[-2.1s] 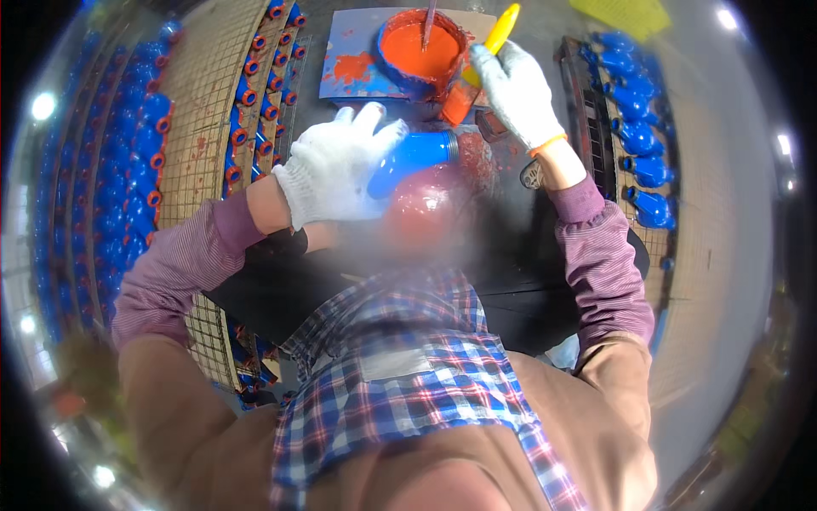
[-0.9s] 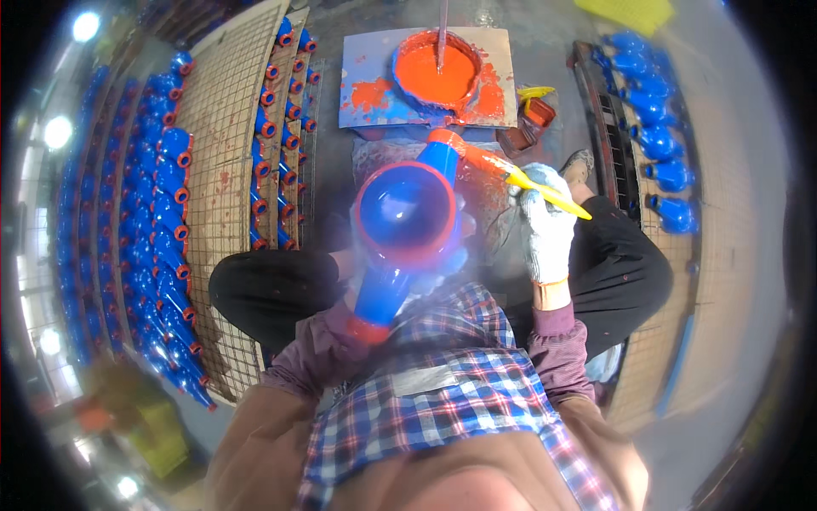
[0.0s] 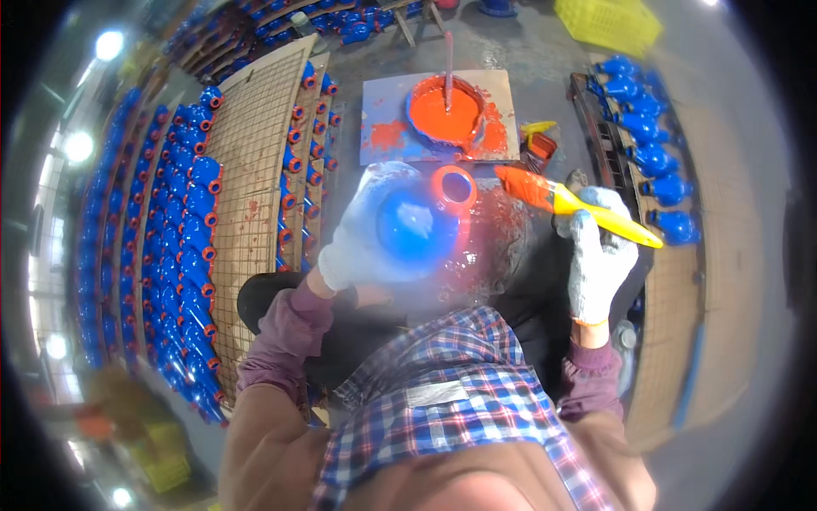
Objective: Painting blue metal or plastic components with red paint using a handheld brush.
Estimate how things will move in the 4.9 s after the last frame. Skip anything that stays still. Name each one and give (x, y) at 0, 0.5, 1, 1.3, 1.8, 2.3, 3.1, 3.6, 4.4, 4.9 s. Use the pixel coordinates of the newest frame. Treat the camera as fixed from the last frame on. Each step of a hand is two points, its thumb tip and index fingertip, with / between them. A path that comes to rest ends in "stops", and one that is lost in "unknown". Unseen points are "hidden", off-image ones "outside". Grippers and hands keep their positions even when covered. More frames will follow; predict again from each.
yellow-handled paintbrush: (569, 204) (544, 213) (550, 224) (529, 191) (573, 148) (537, 102) (493, 102) (535, 129) (661, 204) (701, 231)
blue valve housing: (416, 225) (431, 221) (422, 223) (416, 199) (271, 192) (220, 339) (244, 415) hidden hidden hidden
blue valve housing: (675, 227) (675, 227) (675, 227) (675, 227) (675, 227) (675, 227) (675, 227) (675, 227) (675, 227) (673, 248)
left hand: (435, 266)/(420, 178) (421, 239)/(429, 189) (422, 249)/(418, 192) (427, 226)/(409, 171) (230, 189)/(292, 155) (192, 340)/(203, 321) (252, 409)/(228, 410) (236, 336)/(215, 335) (272, 236)/(253, 227) (253, 232)/(238, 217)
right hand: (573, 216)/(583, 197) (530, 214)/(544, 201) (552, 241)/(562, 221) (535, 204)/(543, 183) (585, 159)/(594, 140) (515, 109)/(528, 93) (471, 111)/(483, 90) (538, 144)/(529, 122) (644, 219)/(646, 213) (670, 242)/(676, 239)

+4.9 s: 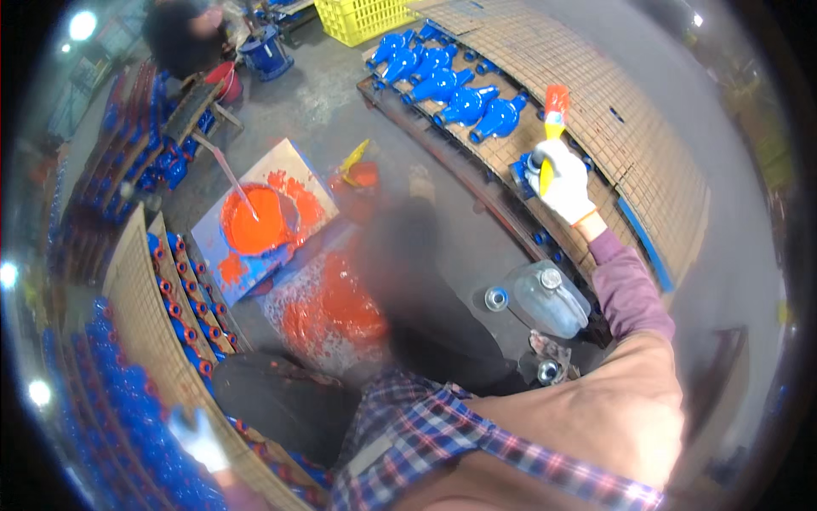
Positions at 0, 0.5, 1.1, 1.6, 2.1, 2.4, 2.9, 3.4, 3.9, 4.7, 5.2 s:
yellow-handled paintbrush: (553, 133) (226, 186) (307, 223) (302, 246) (298, 262) (290, 278) (325, 313) (330, 285) (339, 253) (306, 310) (336, 291)
blue valve housing: (536, 171) (309, 342) (221, 361) (252, 369) (282, 372) (281, 372) (292, 386) (288, 388) (306, 385) (289, 387) (308, 389)
left hand: (194, 415)/(177, 411) (239, 307)/(309, 276) (206, 363)/(227, 319) (253, 381)/(255, 346) (295, 388)/(272, 342) (293, 390)/(269, 340) (304, 392)/(294, 365) (283, 384)/(306, 361) (274, 390)/(296, 351) (311, 400)/(284, 357) (276, 382)/(304, 359)
right hand: (527, 170)/(532, 161) (268, 280)/(262, 209) (322, 189)/(307, 211) (297, 226)/(298, 231) (280, 255)/(297, 250) (297, 288)/(275, 276) (335, 313)/(317, 306) (348, 296)/(336, 282) (346, 255)/(339, 232) (305, 321)/(296, 307) (353, 298)/(343, 283)

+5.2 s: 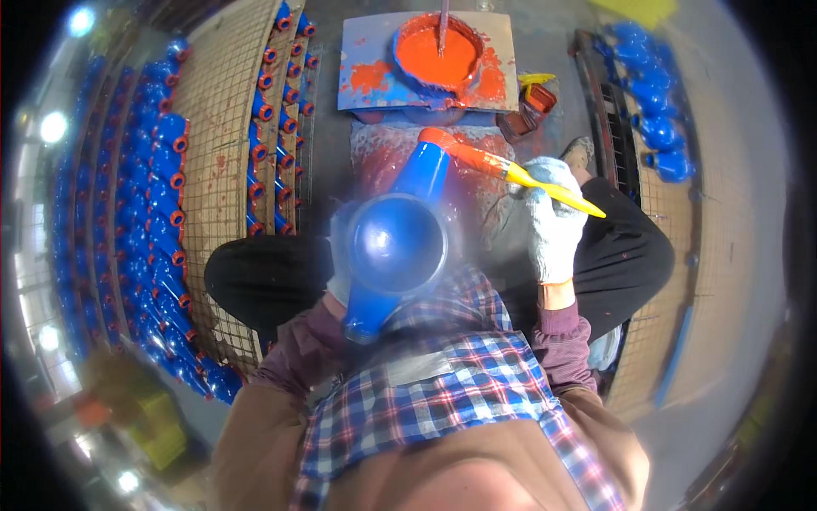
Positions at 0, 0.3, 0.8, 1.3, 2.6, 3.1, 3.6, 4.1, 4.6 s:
yellow-handled paintbrush: (518, 175) (518, 167) (565, 163) (595, 152) (487, 228) (489, 212) (539, 107) (479, 70) (525, 75)
blue valve housing: (398, 239) (392, 218) (415, 189) (400, 175) (392, 123) (379, 107) (347, 80) (365, 143) (395, 152)
left hand: (364, 210)/(408, 207) (388, 205)/(454, 195) (319, 157)/(402, 145) (331, 122)/(400, 122) (336, 101)/(371, 91) (325, 94)/(375, 77) (300, 54)/(353, 46) (367, 142)/(366, 112) (395, 181)/(413, 154)
right hand: (529, 193)/(533, 174) (531, 185)/(533, 166) (578, 177)/(580, 157) (621, 165)/(613, 146) (483, 240)/(491, 230) (483, 232)/(499, 217) (543, 119)/(549, 101) (478, 73)/(496, 73) (536, 62)/(529, 74)

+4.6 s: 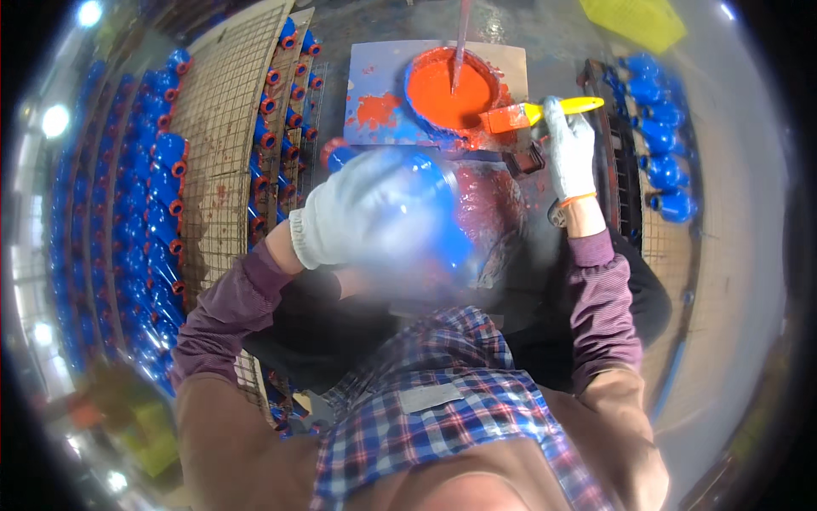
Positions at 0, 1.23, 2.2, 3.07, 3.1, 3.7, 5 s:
yellow-handled paintbrush: (536, 114) (534, 246) (529, 126) (524, 215) (525, 213) (516, 199) (528, 267)
blue valve housing: (408, 204) (422, 208) (426, 216) (405, 258) (403, 258) (403, 237) (396, 205)
left hand: (406, 230)/(429, 212) (452, 233)/(401, 183) (430, 239)/(432, 179) (423, 269)/(422, 224) (420, 265)/(423, 228) (384, 212)/(447, 212) (357, 183)/(390, 172)
right hand: (548, 102)/(540, 113) (523, 253)/(534, 235) (536, 110)/(536, 120) (522, 216)/(523, 204) (525, 219)/(527, 206) (527, 212)/(531, 194) (538, 287)/(534, 274)

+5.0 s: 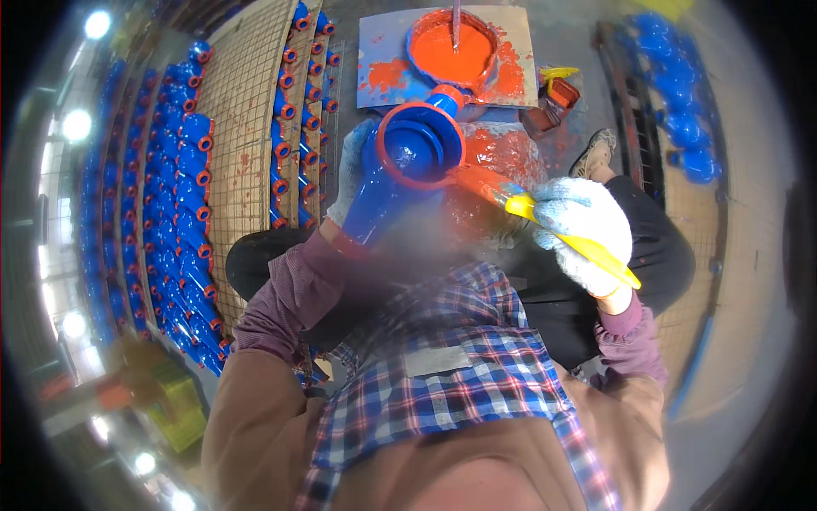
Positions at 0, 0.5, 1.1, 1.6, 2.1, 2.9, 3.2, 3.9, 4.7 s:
yellow-handled paintbrush: (530, 210) (583, 152) (562, 206) (551, 161) (584, 141) (570, 66) (564, 60) (561, 65) (697, 162)
blue valve housing: (406, 164) (420, 194) (430, 196) (428, 194) (397, 168) (215, 349) (227, 353) (234, 359) hidden
left hand: (364, 140)/(401, 133) (413, 237)/(416, 142) (418, 227)/(422, 155) (418, 208)/(429, 152) (364, 125)/(432, 135) (226, 302)/(224, 291) (256, 328)/(226, 326) (253, 335)/(230, 340) (264, 221)/(247, 204)
right hand: (543, 234)/(535, 215) (598, 162)/(606, 135) (564, 219)/(578, 203) (555, 164)/(561, 143) (594, 154)/(598, 133) (573, 73)/(577, 51) (564, 77)/(570, 52) (602, 72)/(578, 47) (677, 175)/(679, 155)

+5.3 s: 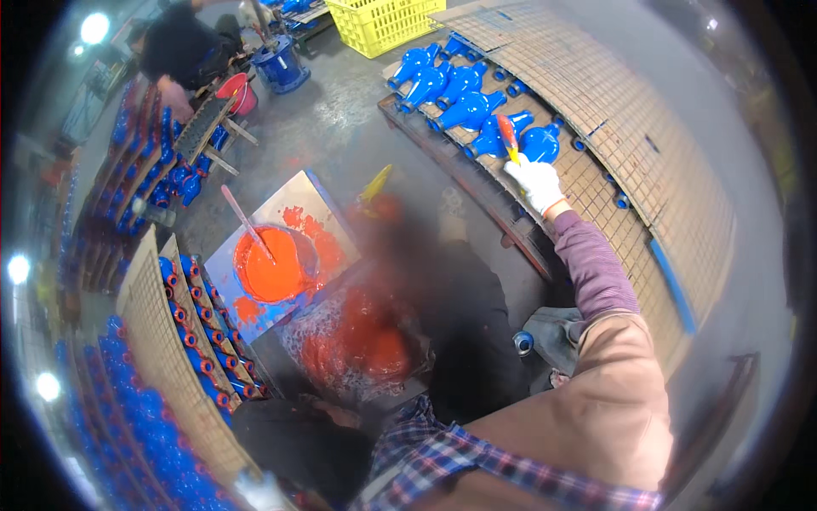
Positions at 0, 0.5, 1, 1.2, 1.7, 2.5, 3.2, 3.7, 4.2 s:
yellow-handled paintbrush: (512, 146) (594, 153) (280, 323) (355, 306) (389, 347) (324, 420) (332, 424) (332, 421) hidden
blue valve housing: (540, 143) (531, 256) (332, 405) (301, 422) (308, 423) (281, 415) (297, 389) (293, 392) (292, 380)
silver spray can: (561, 423) (561, 423) (561, 423) (561, 423) (561, 423) (561, 423) (497, 456) (340, 495) (305, 500)
left hand: (270, 472)/(245, 472) (212, 435)/(201, 426) (279, 426)/(329, 373) (266, 423)/(299, 405) (267, 424)/(313, 395) (258, 409)/(286, 377) (259, 383)/(297, 357) (285, 383)/(297, 368) (260, 376)/(294, 352)
right hand: (514, 174)/(511, 167) (570, 236)/(596, 202) (288, 334)/(282, 316) (388, 278)/(347, 286) (401, 349)/(398, 328) (556, 299)/(558, 284) (521, 323)/(539, 305) (429, 375)/(485, 265) (328, 456)/(274, 424)

